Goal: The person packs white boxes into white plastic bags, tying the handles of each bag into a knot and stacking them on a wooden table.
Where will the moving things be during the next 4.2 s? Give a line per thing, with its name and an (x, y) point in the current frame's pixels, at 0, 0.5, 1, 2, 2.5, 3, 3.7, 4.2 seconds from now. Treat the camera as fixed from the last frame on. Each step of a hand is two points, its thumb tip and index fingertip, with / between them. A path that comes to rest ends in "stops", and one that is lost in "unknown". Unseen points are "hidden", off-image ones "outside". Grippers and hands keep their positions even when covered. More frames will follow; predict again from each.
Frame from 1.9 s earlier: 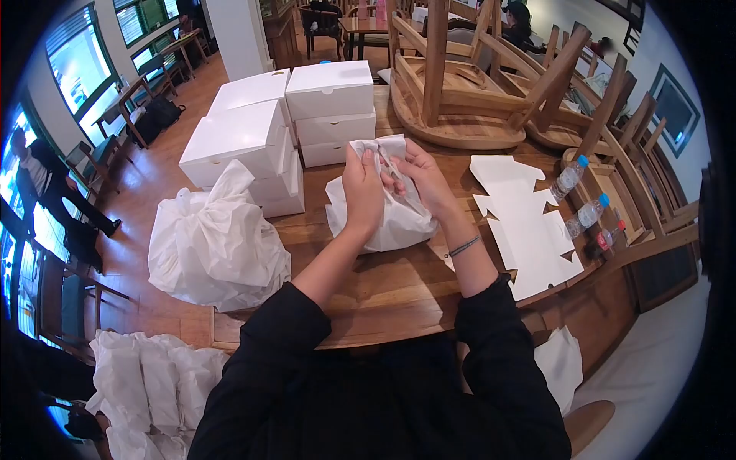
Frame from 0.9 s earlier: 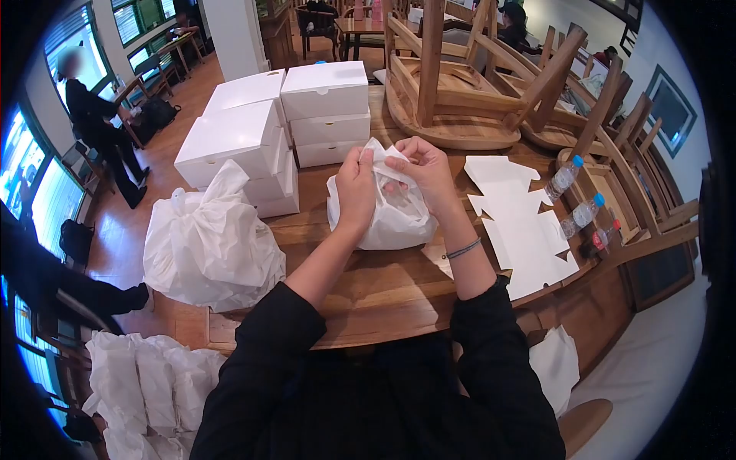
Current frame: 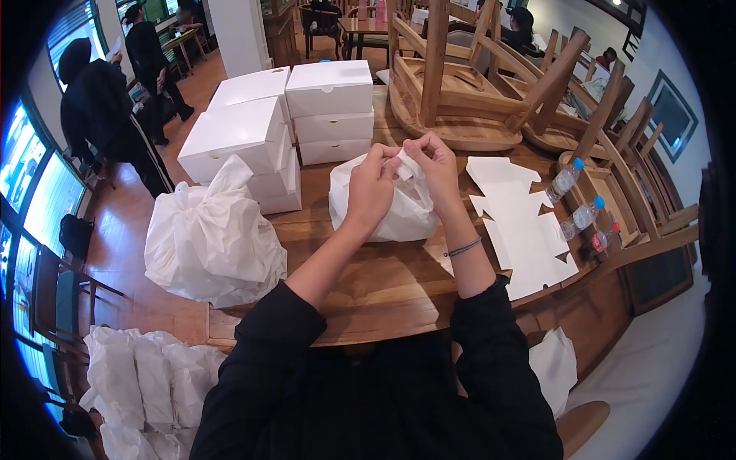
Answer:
white plastic bag with a box inside: (389, 205) (392, 207) (394, 205) (387, 183) (388, 201) (382, 208) (364, 242) (330, 252)
left hand: (398, 161)/(397, 151) (416, 175)/(412, 161) (402, 172)/(404, 165) (377, 179)/(358, 166) (367, 181)/(359, 174) (354, 176)/(347, 176) (341, 255)/(329, 233) (307, 269)/(300, 249)
right hand: (407, 140)/(413, 153) (413, 141)/(419, 154) (413, 142)/(416, 154) (419, 149)/(422, 160) (405, 163)/(398, 164) (399, 168)/(393, 170) (407, 228)/(414, 209) (364, 245)/(368, 218)

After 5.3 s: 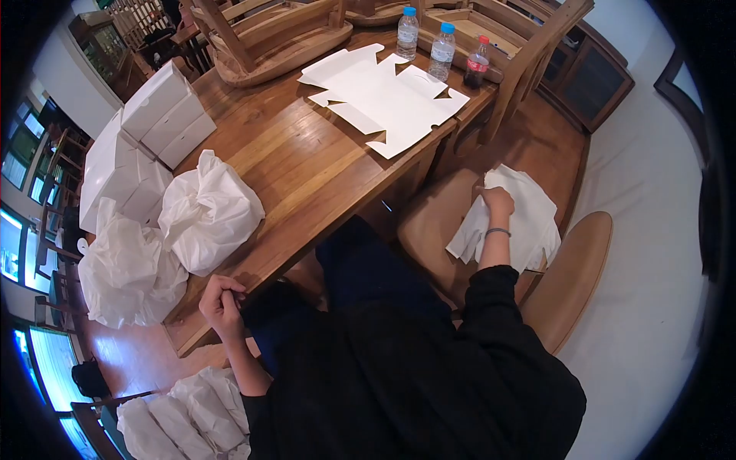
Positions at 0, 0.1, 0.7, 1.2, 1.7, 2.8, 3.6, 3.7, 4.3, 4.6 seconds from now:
white plastic bag: (515, 221) (515, 222) (509, 222) (509, 222) (576, 198) (270, 354) (263, 334) (269, 341) (298, 348) (284, 337)
left hand: (226, 288)/(238, 290) (226, 287)/(238, 288) (228, 291)/(238, 291) (230, 290)/(241, 290) (232, 300)/(242, 298) (240, 323)/(254, 331) (220, 341)/(216, 344) (233, 339)/(218, 337) (321, 373)/(280, 334) (301, 356)/(282, 341)
right hand: (480, 189)/(492, 195) (480, 188)/(489, 193) (492, 199)/(493, 206) (504, 195)/(501, 198) (591, 153)/(576, 147) (344, 208)/(321, 202) (380, 203)/(385, 196) (381, 220)/(386, 211) (346, 226)/(336, 224) (315, 236)/(301, 236)

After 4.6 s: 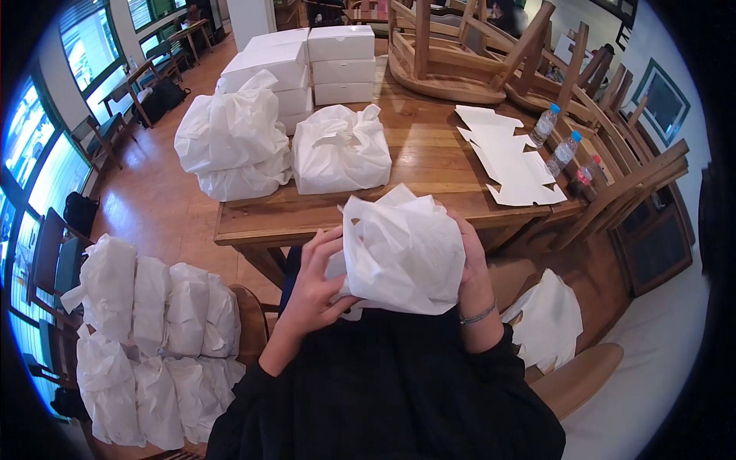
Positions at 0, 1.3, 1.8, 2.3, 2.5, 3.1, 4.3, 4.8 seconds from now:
white plastic bag: (403, 253) (326, 281) (326, 283) (322, 280) (311, 271) (334, 307) (272, 288) (282, 261)
white cardboard box: (263, 64) (263, 64) (263, 64) (273, 67) (315, 36) (314, 240) (292, 303) (303, 293)
left hand: (364, 299)/(359, 275) (257, 287)/(258, 261) (265, 291)/(267, 268) (264, 291)/(265, 266) (248, 279)/(245, 253) (259, 276)/(267, 239) (247, 275)/(250, 263) (295, 288)/(299, 269)
right hand: (439, 213)/(429, 206) (350, 122)/(352, 98) (284, 75)/(282, 57) (287, 68)/(298, 62) (328, 47)/(344, 47) (371, 290)/(363, 263) (330, 330)/(292, 269) (311, 326)/(296, 277)

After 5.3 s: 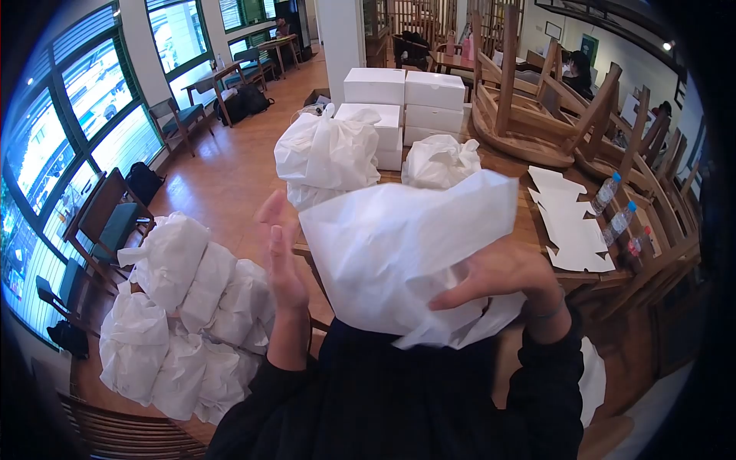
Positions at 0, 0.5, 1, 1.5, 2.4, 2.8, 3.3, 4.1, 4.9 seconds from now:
white plastic bag: (397, 253) (414, 241) (429, 210) (451, 206) (454, 206) (455, 206) (456, 208) (466, 205) (452, 224)
white cardboard box: hidden hidden hidden hidden (445, 202) (449, 208) (454, 216) hidden hidden
left hand: (273, 227)/(287, 195) (374, 267)/(348, 227) (425, 264)/(431, 259) (438, 242)/(453, 231) (435, 255)/(428, 232) (431, 221)/(434, 215) (400, 188)/(367, 168) (452, 157)/(456, 159) (461, 191)/(462, 189)
right hand: (442, 315)/(423, 259) (411, 282)/(415, 221) (437, 238)/(422, 187) (470, 253)/(462, 239) (460, 245)/(439, 184) (449, 225)/(438, 197) (494, 226)/(528, 216) (528, 192)/(529, 188) (487, 182)/(491, 158)

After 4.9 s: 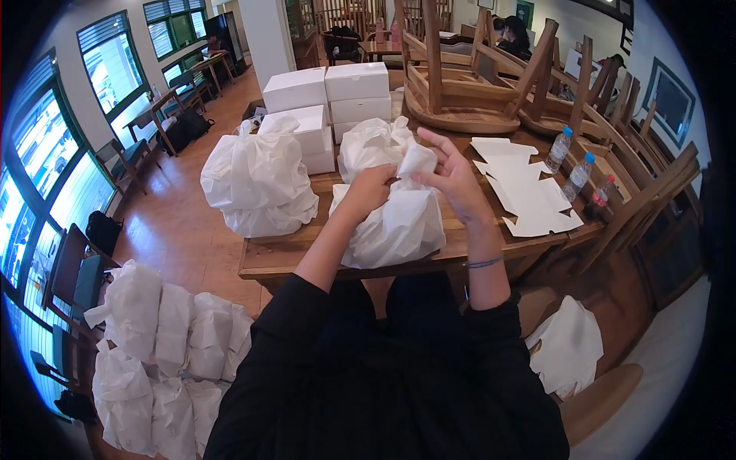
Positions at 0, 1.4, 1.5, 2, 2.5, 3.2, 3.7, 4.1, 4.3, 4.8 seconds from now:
left hand: (396, 181)/(397, 178) (378, 162)/(370, 155) (378, 163)/(369, 153) (376, 173)/(387, 157) (378, 158)/(383, 152) (396, 185)/(402, 173) (393, 193)/(401, 178) (387, 192)/(390, 184) (384, 209)/(386, 204) (363, 249)/(362, 245)
right hand: (415, 169)/(417, 141) (401, 159)/(389, 156) (396, 165)/(387, 159) (393, 173)/(399, 164) (389, 173)/(403, 169) (400, 163)/(413, 165) (410, 161)/(416, 166) (405, 165)/(413, 168) (399, 180)/(410, 181) (413, 186)/(423, 188)

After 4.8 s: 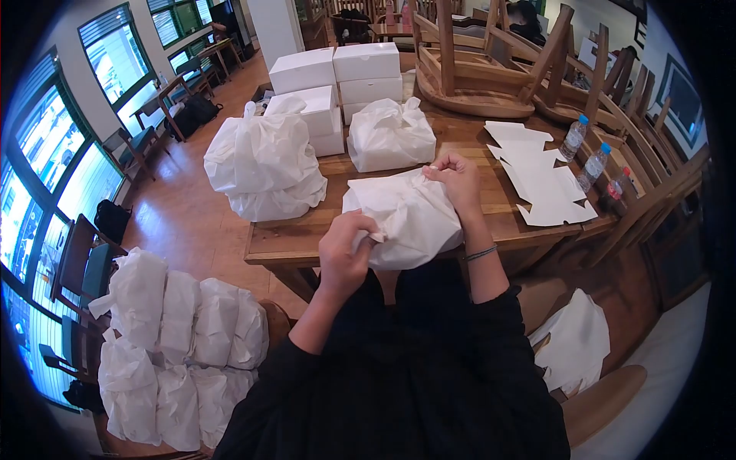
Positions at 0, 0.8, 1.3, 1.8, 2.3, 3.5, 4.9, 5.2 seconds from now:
white plastic bag: (403, 217) (400, 214) (397, 213) (396, 212) (395, 213) (393, 213) (377, 191) (392, 84)
left hand: (372, 234)/(371, 230) (344, 202)/(345, 204) (334, 207)/(322, 190) (379, 231)/(367, 199) unknown
right hand: (425, 169)/(435, 172) (423, 168)/(436, 172) (454, 174)/(460, 159) (435, 217)/(429, 205) (444, 221)/(431, 208) (443, 222)/(432, 209) (422, 204)/(428, 182) (445, 93)/(451, 79)

